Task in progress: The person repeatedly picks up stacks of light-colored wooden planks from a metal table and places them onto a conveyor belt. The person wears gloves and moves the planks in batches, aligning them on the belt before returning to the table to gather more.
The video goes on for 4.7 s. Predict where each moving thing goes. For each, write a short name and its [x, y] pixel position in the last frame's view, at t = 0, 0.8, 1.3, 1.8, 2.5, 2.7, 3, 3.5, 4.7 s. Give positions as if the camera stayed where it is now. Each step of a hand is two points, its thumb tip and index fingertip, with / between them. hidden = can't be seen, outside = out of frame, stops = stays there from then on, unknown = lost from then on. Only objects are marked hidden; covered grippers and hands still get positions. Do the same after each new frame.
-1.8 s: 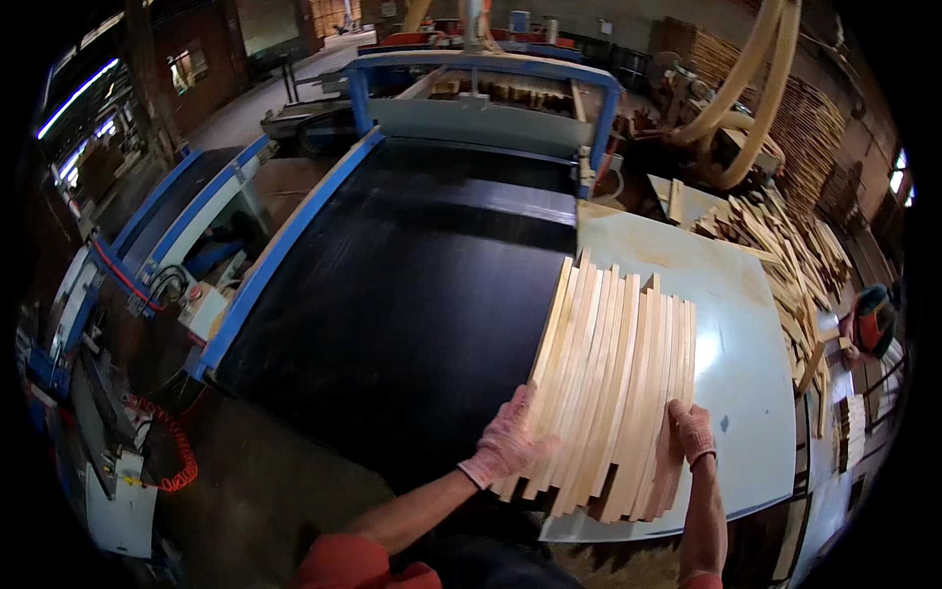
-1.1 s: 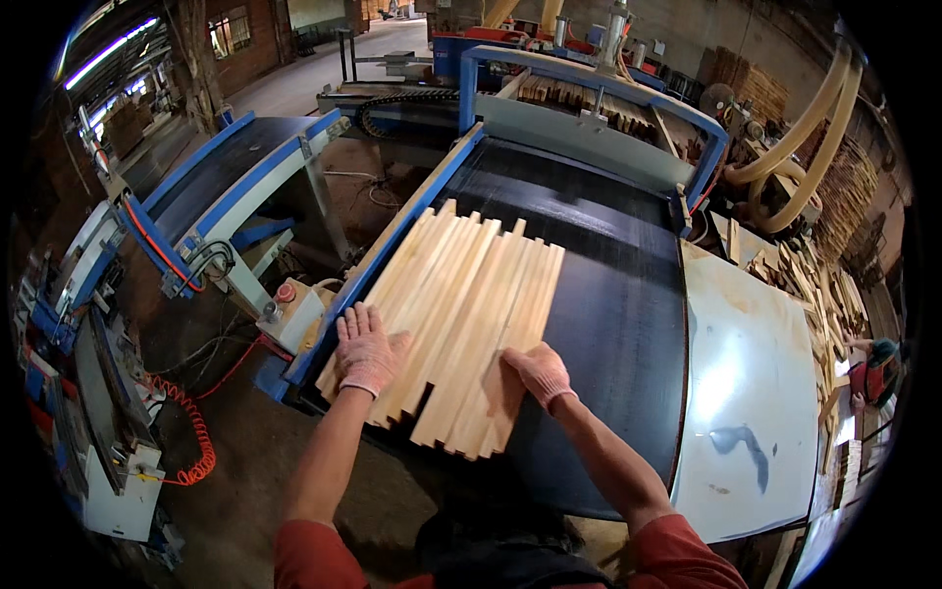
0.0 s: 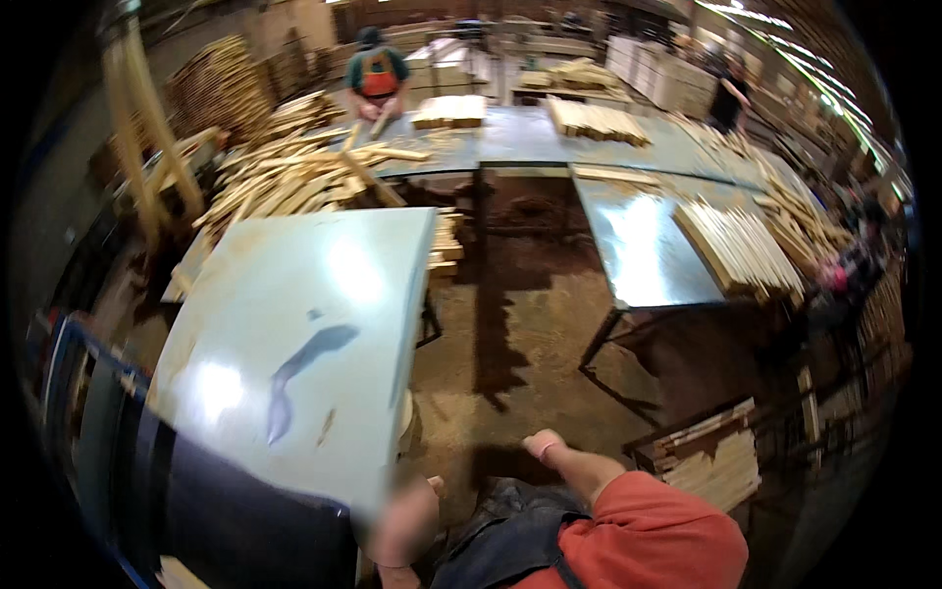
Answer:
stack of knotty light wooden planks: [732, 250] [732, 250] [732, 250] [732, 250] [728, 194] [721, 202] [722, 196] [706, 194] [688, 143]
left hand: [420, 493]/[426, 492] [459, 400]/[459, 407] [476, 322]/[471, 326] [504, 350]/[502, 354] [619, 260]/[609, 264] [631, 260]/[622, 262] [646, 255]/[635, 252] [624, 239]/[618, 238] [634, 225]/[627, 230]
right hand: [525, 450]/[534, 447] [587, 439]/[589, 447] [598, 379]/[599, 378] [648, 363]/[648, 375] [744, 273]/[755, 277] [747, 271]/[757, 274] [745, 262]/[750, 274] [712, 266]/[715, 272] [692, 221]/[684, 225]

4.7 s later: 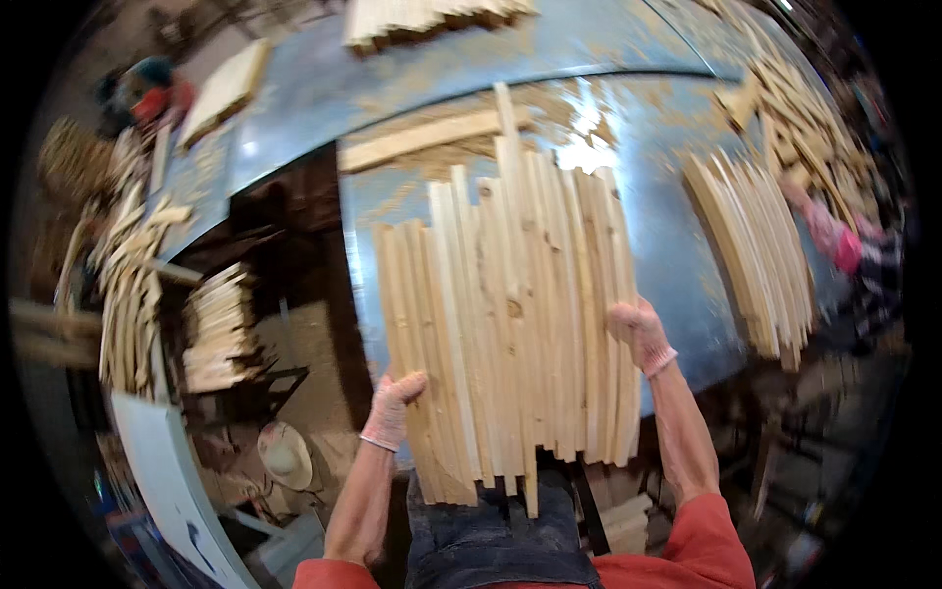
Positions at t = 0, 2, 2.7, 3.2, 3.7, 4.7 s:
stack of knotty light wooden planks: [508, 321] [194, 534] outside outside outside hidden
left hand: [422, 379]/[427, 359] [193, 562]/[201, 574] outside outside outside [294, 480]/[300, 487]
right hand: [617, 311]/[602, 296] [161, 486]/[164, 487] [202, 581]/[202, 576] outside/[218, 588] outside [394, 497]/[406, 490]

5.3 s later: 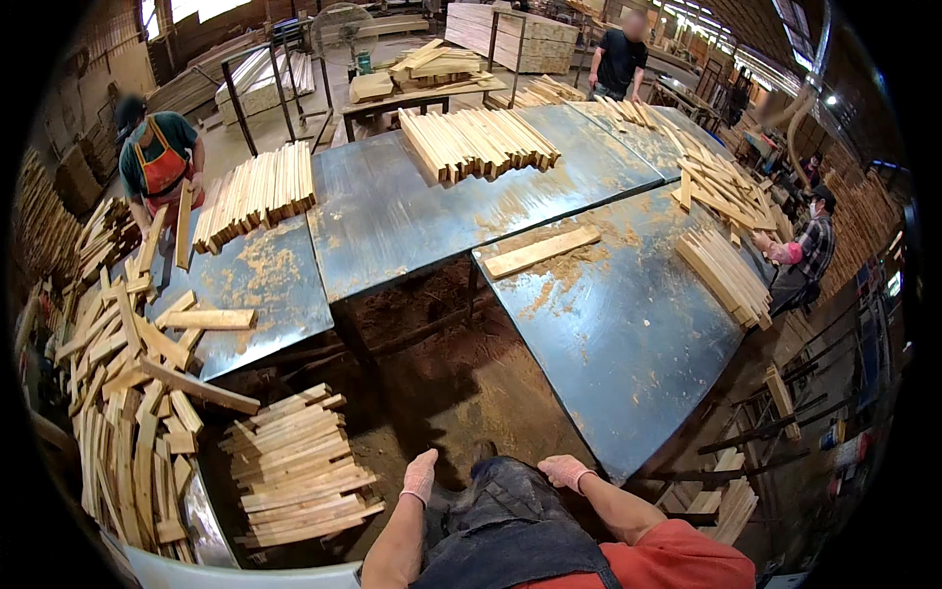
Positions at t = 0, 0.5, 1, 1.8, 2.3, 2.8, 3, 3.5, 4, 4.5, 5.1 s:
single light wooden plank: hidden hidden hidden hidden hidden hidden [494, 134] [490, 132] [500, 108] [449, 128] [288, 161]
left hand: [434, 453]/[434, 456] [389, 426]/[394, 434] [355, 352]/[352, 357] [349, 321]/[349, 326] [381, 242]/[383, 243] [419, 185]/[407, 190] [425, 177]/[412, 180] [404, 205]/[393, 213] [406, 223]/[396, 228] [421, 183]/[413, 157] [280, 214]/[270, 222]
right hand: [539, 469]/[541, 474] [510, 378]/[510, 386] [453, 320]/[458, 328] [491, 193]/[500, 199] [507, 165]/[523, 164] [512, 166]/[524, 165] [501, 172]/[511, 172] [504, 162]/[510, 150] [521, 125]/[528, 123] [505, 139]/[499, 144] [491, 153]/[496, 157]

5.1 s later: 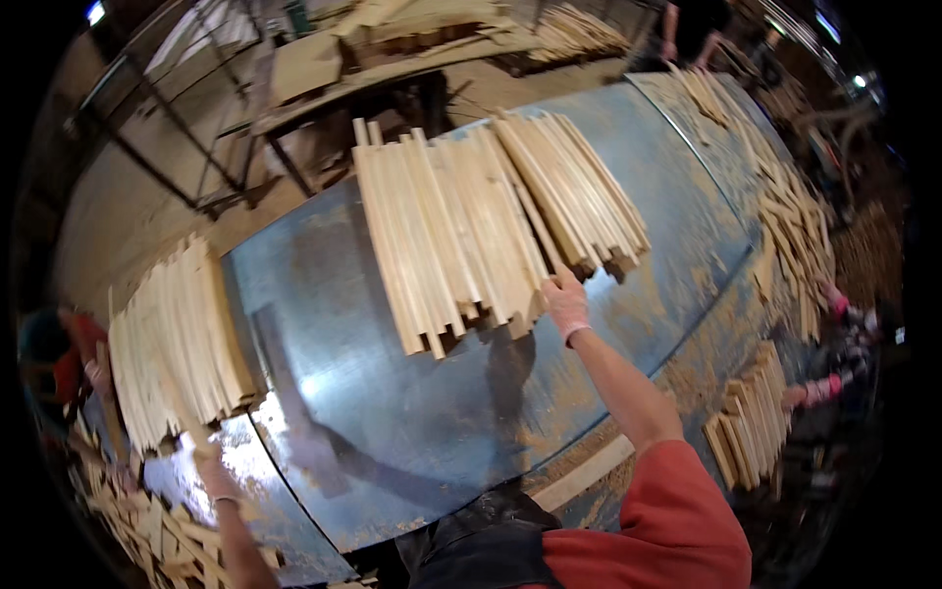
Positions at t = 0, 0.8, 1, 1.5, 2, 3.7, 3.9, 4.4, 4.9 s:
stack of pale wooden planks: [449, 239] [453, 244] [446, 247] [461, 237] [443, 322] outside hidden hidden hidden
single light wooden plank: [180, 405] [179, 479] [179, 479] [179, 479] [179, 479] [179, 479] [179, 479] [179, 479] hidden
left hand: [215, 442]/[208, 442] [385, 314]/[359, 303] [380, 296]/[361, 286] [411, 253]/[380, 251] [392, 364]/[390, 357] unknown
right hand: [546, 281]/[554, 284] [546, 278]/[545, 276] [548, 254]/[551, 250] [540, 208]/[532, 210] [523, 320]/[519, 317] outside unknown

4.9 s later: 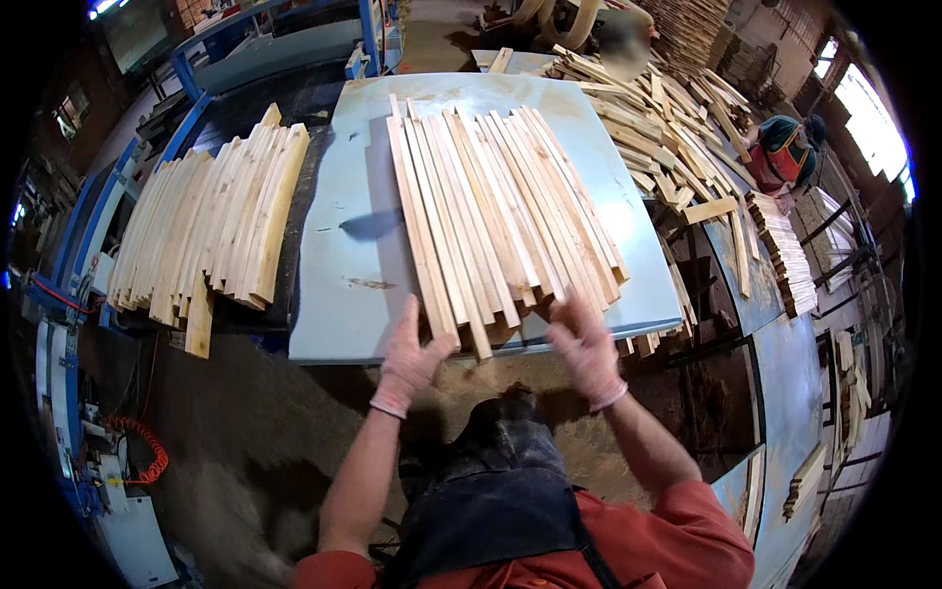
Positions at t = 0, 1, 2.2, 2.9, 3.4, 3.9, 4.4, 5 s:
stack of pale wooden planks: [503, 218] [327, 213] [351, 197] [360, 200] [347, 194] [345, 206] [343, 210] [367, 231]
left hand: [454, 335]/[415, 296] [280, 320]/[275, 317] [139, 295]/[139, 289] [111, 272]/[97, 270] [108, 281]/[100, 275] [182, 346]/[202, 343] [227, 331]/[250, 322] [319, 260]/[318, 233]
right hand: [549, 326]/[571, 284] [323, 225]/[358, 212] [336, 202]/[360, 179] [350, 202]/[372, 183] [323, 208]/[351, 186] [325, 208]/[354, 180] [326, 210]/[352, 183] [478, 182]/[518, 173]

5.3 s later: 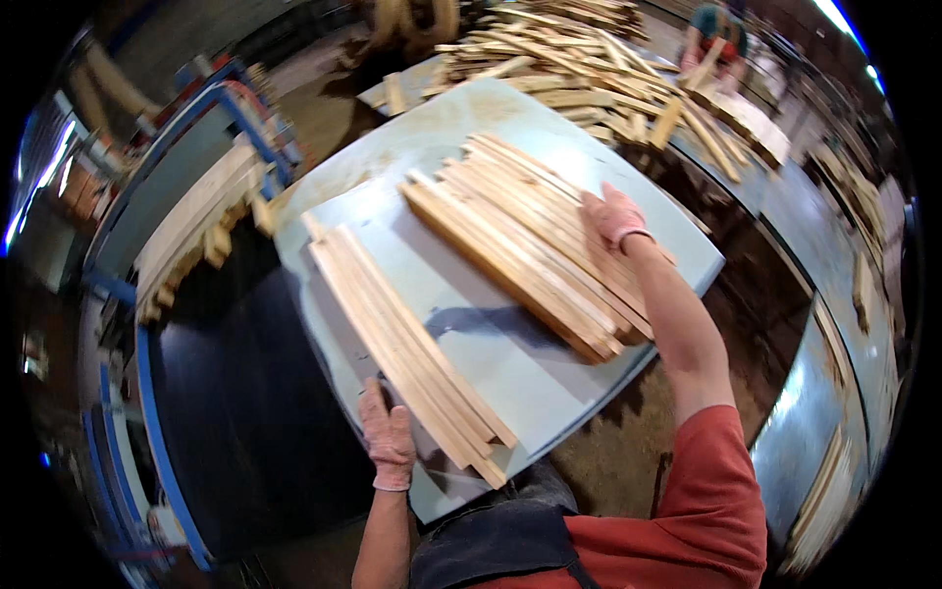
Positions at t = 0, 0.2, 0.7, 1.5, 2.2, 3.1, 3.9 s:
stack of pale wooden planks: [405, 350] [408, 344] [429, 333] [375, 367] [336, 383] [334, 381] hidden
left hand: [402, 405]/[372, 381] [415, 407]/[378, 380] [380, 401]/[348, 373] [326, 412]/[292, 388] [369, 417]/[320, 426] [657, 374]/[644, 371] [578, 395]/[563, 404]
right hand: [582, 199]/[603, 194] [575, 187]/[595, 202] [488, 266]/[513, 279] [424, 325]/[448, 325] [365, 333]/[385, 322] [657, 390]/[654, 389] [635, 494]/[632, 491]

